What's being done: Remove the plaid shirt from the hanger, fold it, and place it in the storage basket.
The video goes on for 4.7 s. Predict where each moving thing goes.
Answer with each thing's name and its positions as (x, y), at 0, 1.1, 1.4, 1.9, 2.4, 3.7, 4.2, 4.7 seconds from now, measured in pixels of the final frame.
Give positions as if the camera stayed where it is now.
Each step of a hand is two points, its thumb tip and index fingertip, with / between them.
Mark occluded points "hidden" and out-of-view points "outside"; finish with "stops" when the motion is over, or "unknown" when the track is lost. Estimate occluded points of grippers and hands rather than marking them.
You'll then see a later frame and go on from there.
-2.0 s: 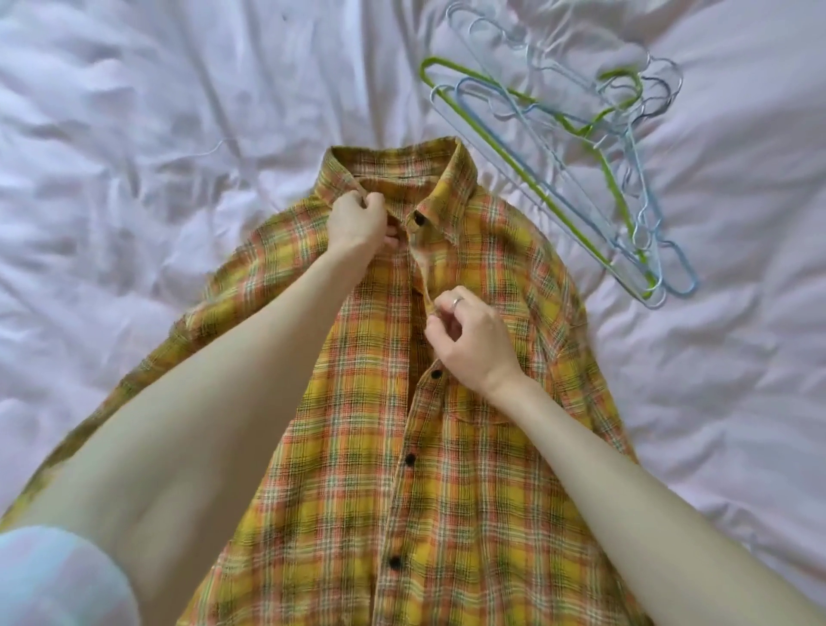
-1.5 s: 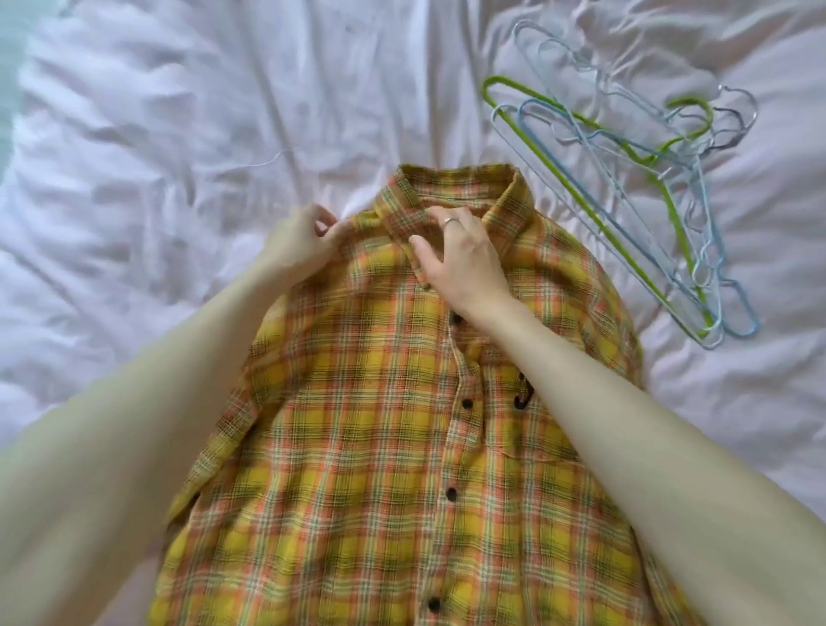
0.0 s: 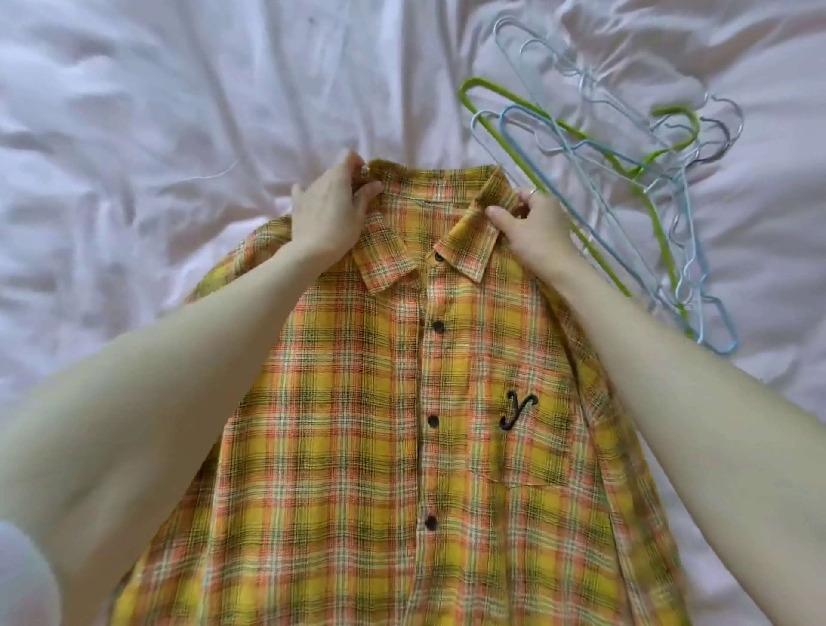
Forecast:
yellow plaid shirt: (407, 465) (409, 472) (395, 471) (399, 511) (393, 546) (418, 590) (412, 605) outside
left hand: (377, 176)/(355, 163) (398, 229)/(412, 207) (398, 369)/(408, 362) (427, 540)/(410, 572) outside outside outside outside
right hand: (487, 205)/(502, 198) (456, 255)/(444, 205) (474, 376)/(465, 353) (580, 594)/(580, 560) outside outside outside outside

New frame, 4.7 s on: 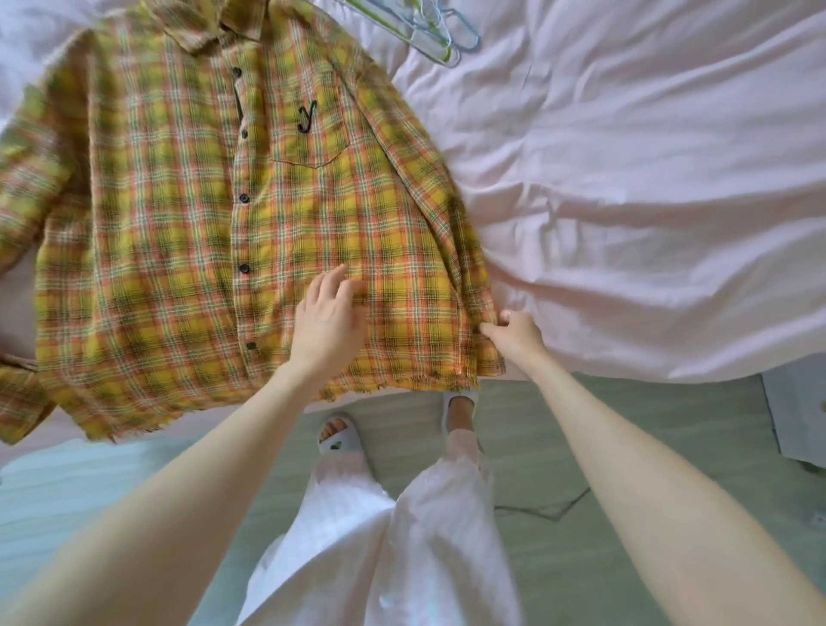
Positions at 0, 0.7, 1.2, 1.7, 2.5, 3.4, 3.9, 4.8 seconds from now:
yellow plaid shirt: (239, 194) (295, 163) (305, 154) (281, 167) (263, 187) (302, 147) (259, 161) (230, 200)
left hand: (355, 304)/(357, 274) (440, 258)/(420, 238) (440, 250)/(432, 236) (443, 282)/(432, 271) (451, 321)/(452, 304) (464, 179)/(445, 181) (366, 125)/(378, 139) (79, 270)/(100, 277)
right hand: (481, 325)/(487, 333) (715, 55)/(720, 60) (715, 55)/(713, 41) (514, 141)/(513, 161) (449, 135)/(447, 140) (682, 60)/(674, 74) (423, 153)/(431, 188) (408, 155)/(385, 159)

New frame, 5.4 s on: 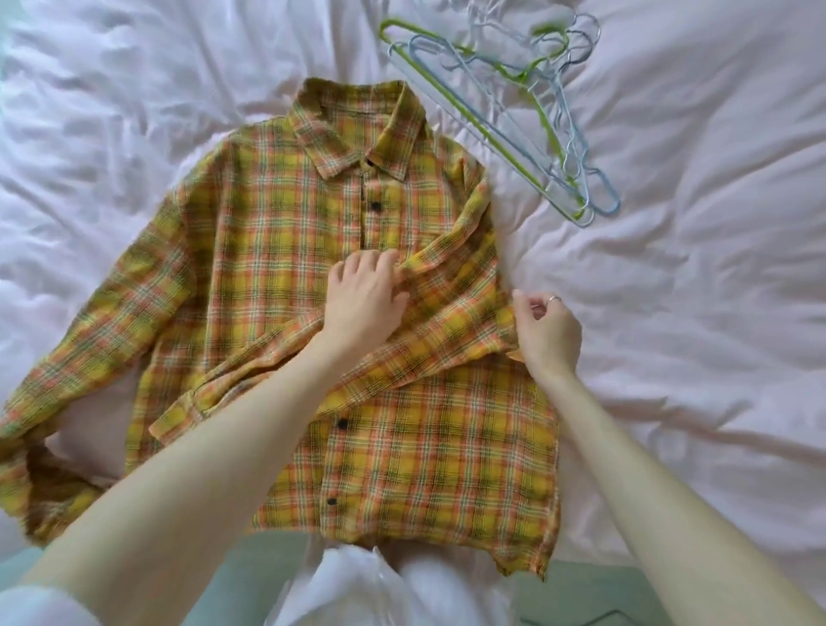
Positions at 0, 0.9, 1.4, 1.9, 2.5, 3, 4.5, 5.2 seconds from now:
yellow plaid shirt: (348, 336) (377, 315) (387, 316) (410, 321) (381, 320) (366, 335) (333, 331) (208, 386)
left hand: (403, 284)/(390, 242) (482, 168)/(479, 179) (479, 193)/(470, 212) (506, 187)/(499, 205) (466, 236)/(439, 239) (373, 299)/(351, 309) (211, 400)/(206, 394) outside
right hand: (520, 288)/(523, 307) (511, 280)/(501, 287) (474, 344)/(510, 273) (551, 337)/(534, 313) (538, 298)/(540, 324) (479, 275)/(485, 250) (327, 365)/(340, 322) (21, 399)/(77, 372)

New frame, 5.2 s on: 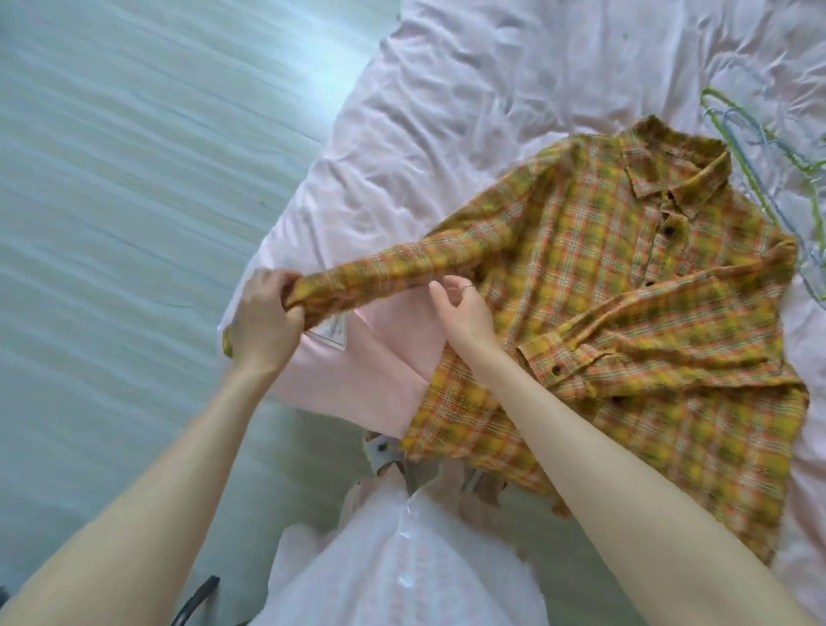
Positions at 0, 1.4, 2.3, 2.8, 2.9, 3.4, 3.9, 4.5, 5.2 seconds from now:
yellow plaid shirt: (613, 323) (554, 307) (569, 302) (666, 336) (722, 370) (729, 380) (637, 347) (633, 299) (625, 294)
left hand: (294, 304)/(298, 282) (201, 237)/(210, 243) (222, 208)/(235, 193) (594, 144)/(615, 151) (744, 195)/(777, 206) outside/(800, 373) (582, 328)/(585, 330) (508, 259)/(506, 269) (486, 280)/(486, 278)
right hand: (431, 282)/(442, 277) (344, 252)/(356, 219) (366, 232)/(377, 226) (659, 211)/(611, 231) (786, 239)/(718, 255) outside/(778, 355) (753, 375)/(765, 375) (551, 172)/(582, 200) (529, 146)/(547, 158)

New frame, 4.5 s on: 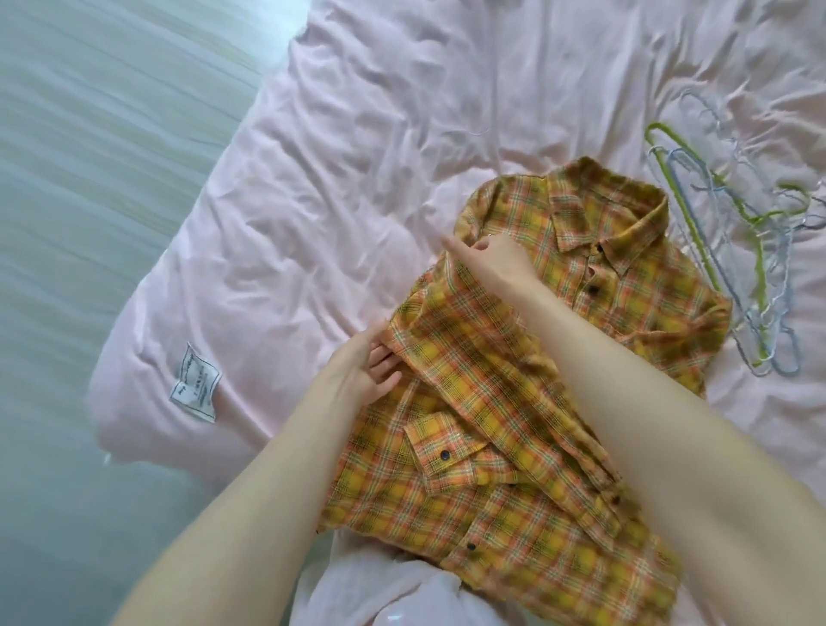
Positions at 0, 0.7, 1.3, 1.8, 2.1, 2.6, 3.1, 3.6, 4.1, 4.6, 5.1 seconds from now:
yellow plaid shirt: (523, 387) (523, 373) (522, 367) (530, 377) (527, 381) (530, 374) (523, 374) (522, 374) (527, 384) (533, 391) (548, 391)
left hand: (397, 327)/(397, 337) (381, 342)/(380, 341) (381, 343)/(379, 343) (382, 346)/(381, 342) (378, 349)/(380, 344) (379, 346)/(381, 344) (377, 347)/(380, 346) (376, 344)/(380, 346) (408, 335)/(393, 319) (519, 394)/(529, 352) (551, 436)/(563, 387)
right hand: (443, 235)/(475, 269) (426, 196)/(459, 200) (455, 189)/(457, 203) (499, 313)/(506, 312) (550, 299)/(542, 301) (462, 226)/(459, 243) (447, 199)/(446, 226) (466, 187)/(456, 218) (510, 312)/(518, 302) (611, 353)/(600, 356) (619, 441)/(614, 454)

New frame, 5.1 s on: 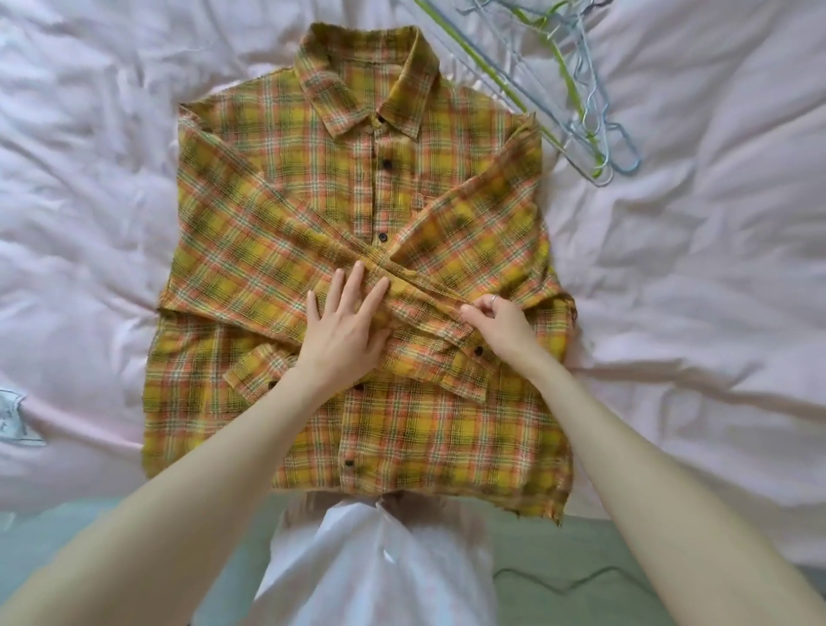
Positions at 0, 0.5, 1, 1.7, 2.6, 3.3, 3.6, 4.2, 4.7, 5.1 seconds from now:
yellow plaid shirt: (368, 284) (370, 285) (366, 304) (364, 345) (368, 367) (362, 369) (362, 406) (352, 370) (365, 198) (377, 181)
left hand: (387, 327)/(383, 274) (395, 366)/(390, 320) (214, 382)/(177, 350) (185, 534)/(197, 514) (166, 545)/(220, 507) (247, 532)/(265, 518) (215, 570)/(230, 559) (123, 329)/(168, 317) (219, 44)/(244, 41) (250, 24)/(271, 29)
right hand: (458, 305)/(462, 321) (485, 338)/(502, 330) (535, 398)/(585, 393) (541, 515)/(562, 511) (525, 527)/(509, 505) (462, 533)/(457, 523) (490, 562)/(505, 538) (561, 357)/(555, 355) (527, 86)/(522, 93) (506, 51)/(498, 64)

